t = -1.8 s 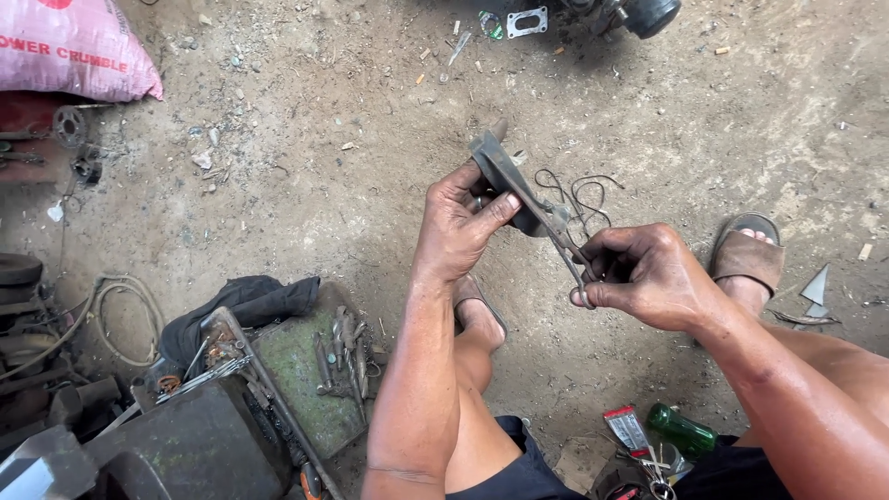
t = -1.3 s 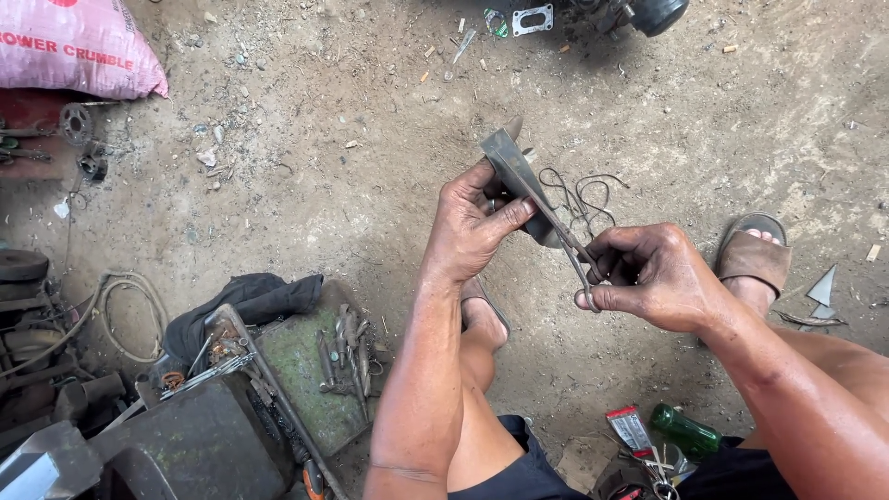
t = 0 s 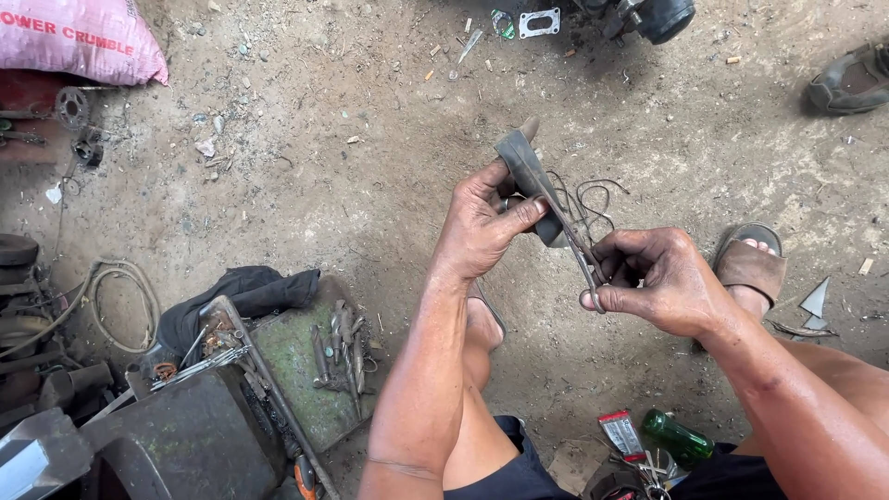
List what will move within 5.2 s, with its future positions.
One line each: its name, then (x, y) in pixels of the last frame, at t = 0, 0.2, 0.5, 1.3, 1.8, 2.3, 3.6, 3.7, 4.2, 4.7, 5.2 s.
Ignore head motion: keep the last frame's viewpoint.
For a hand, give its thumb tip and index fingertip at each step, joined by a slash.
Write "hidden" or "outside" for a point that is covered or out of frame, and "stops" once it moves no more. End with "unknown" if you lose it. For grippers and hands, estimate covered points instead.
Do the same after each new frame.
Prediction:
left hand: (545, 200)/(533, 136) (545, 200)/(533, 138) (556, 206)/(548, 157) (551, 212)/(542, 171) (559, 211)/(551, 166) (561, 214)/(555, 159) (533, 213)/(539, 186) (538, 213)/(542, 166) (548, 210)/(541, 149) (546, 199)/(552, 154) (536, 189)/(541, 158)

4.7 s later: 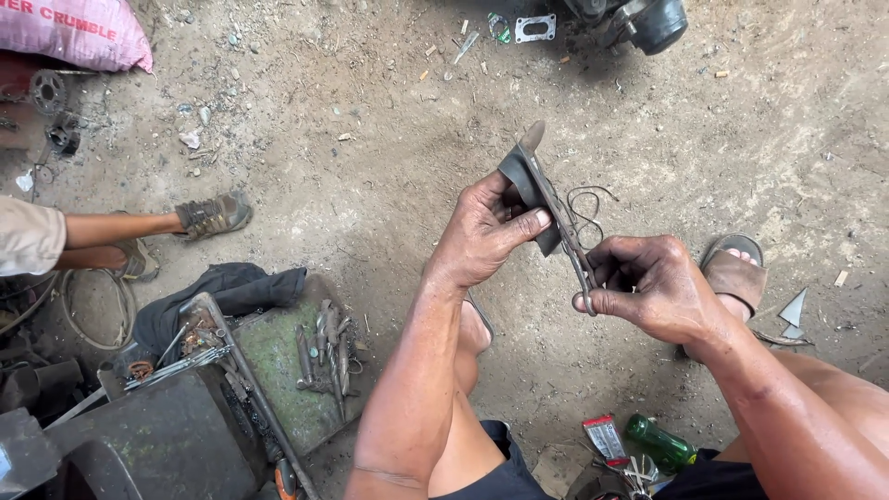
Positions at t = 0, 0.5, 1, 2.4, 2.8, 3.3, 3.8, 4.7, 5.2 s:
dark gray rubber piece: (525, 187) (519, 181) (513, 179) (519, 186) (525, 190) (515, 188) (516, 187) (524, 197) (491, 239)
metal scissors: (565, 228) (561, 229) (561, 229) (569, 235) (573, 240) (564, 243) (567, 243) (568, 238) (562, 251)
left hand: (544, 203)/(552, 159) (535, 193)/(541, 162) (538, 202)/(523, 133) (542, 214)/(538, 193) (547, 224)/(545, 196) (536, 208)/(538, 202) (542, 215)/(537, 212) (547, 226)/(548, 159) (519, 279)/(524, 230)
right hand: (580, 301)/(585, 275) (579, 300)/(584, 273) (575, 310)/(588, 280) (585, 313)/(594, 282) (585, 314)/(594, 286) (579, 315)/(592, 286) (580, 315)/(593, 288) (581, 310)/(596, 289) (584, 323)/(589, 300)

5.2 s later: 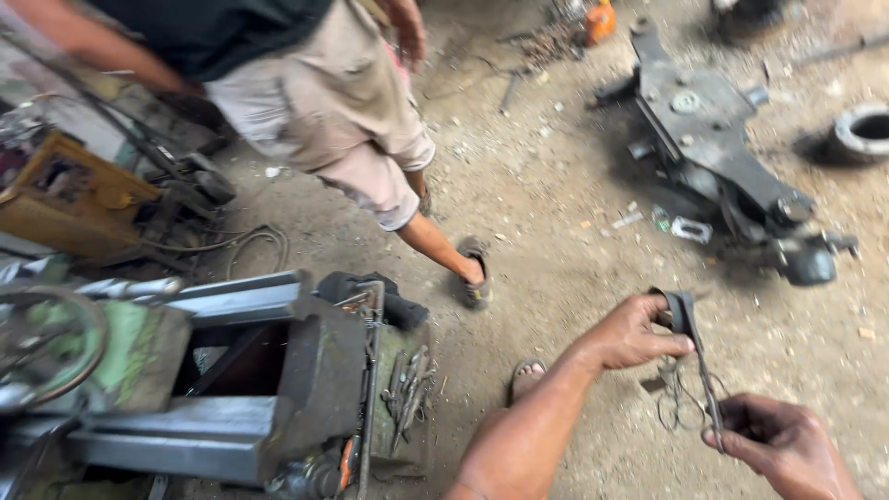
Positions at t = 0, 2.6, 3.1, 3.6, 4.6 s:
dark gray rubber piece: (679, 317) (638, 327) (641, 322) (646, 323) (687, 300)
metal scissors: (704, 372) hidden hidden hidden (696, 353)
left hand: (689, 350)/(705, 322) (649, 348)/(652, 317) (654, 347)/(648, 315) (659, 350)/(656, 325) (696, 326)/(694, 281)

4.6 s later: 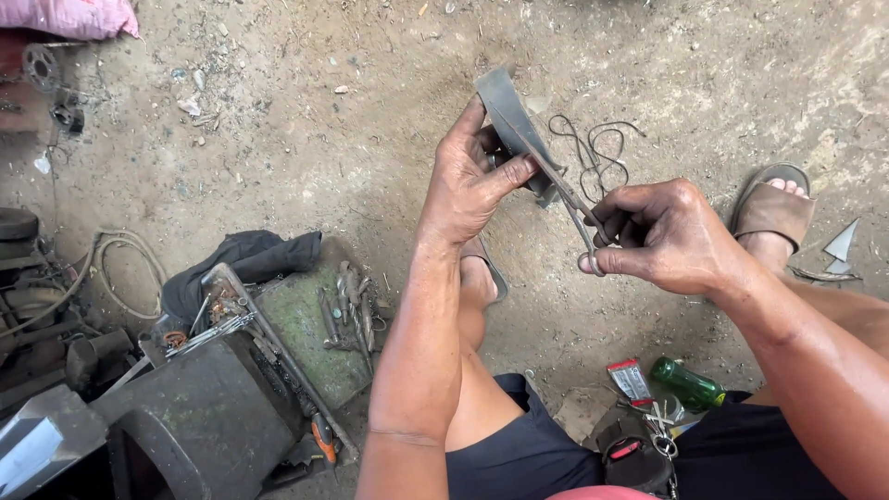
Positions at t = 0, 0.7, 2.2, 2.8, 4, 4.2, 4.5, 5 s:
left hand: (536, 162)/(508, 84) (549, 173)/(526, 91) (547, 168)/(536, 110) (554, 169)/(539, 102) (554, 161)/(540, 91) (551, 163)/(535, 96) (539, 146)/(525, 99) (551, 157)/(528, 79)
right hand: (582, 268)/(589, 229) (579, 267)/(593, 238) (584, 266)/(595, 236) (584, 260)/(595, 231) (593, 253)/(596, 228) (595, 250)/(597, 225) (591, 252)/(596, 227) (586, 260)/(595, 227)

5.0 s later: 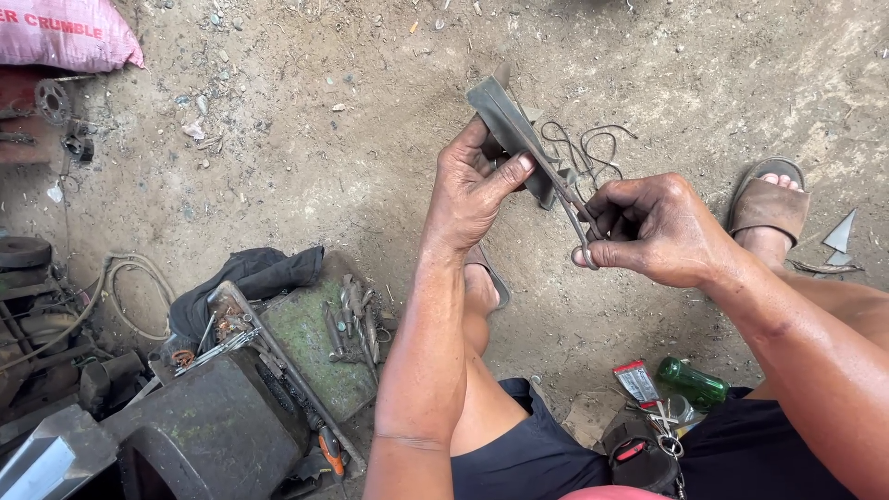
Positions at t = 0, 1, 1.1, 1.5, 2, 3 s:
left hand: (535, 162)/(510, 88) (530, 161)/(525, 116) (536, 168)/(530, 118) (537, 167)/(522, 95) (545, 169)/(522, 85) (543, 169)/(542, 122)

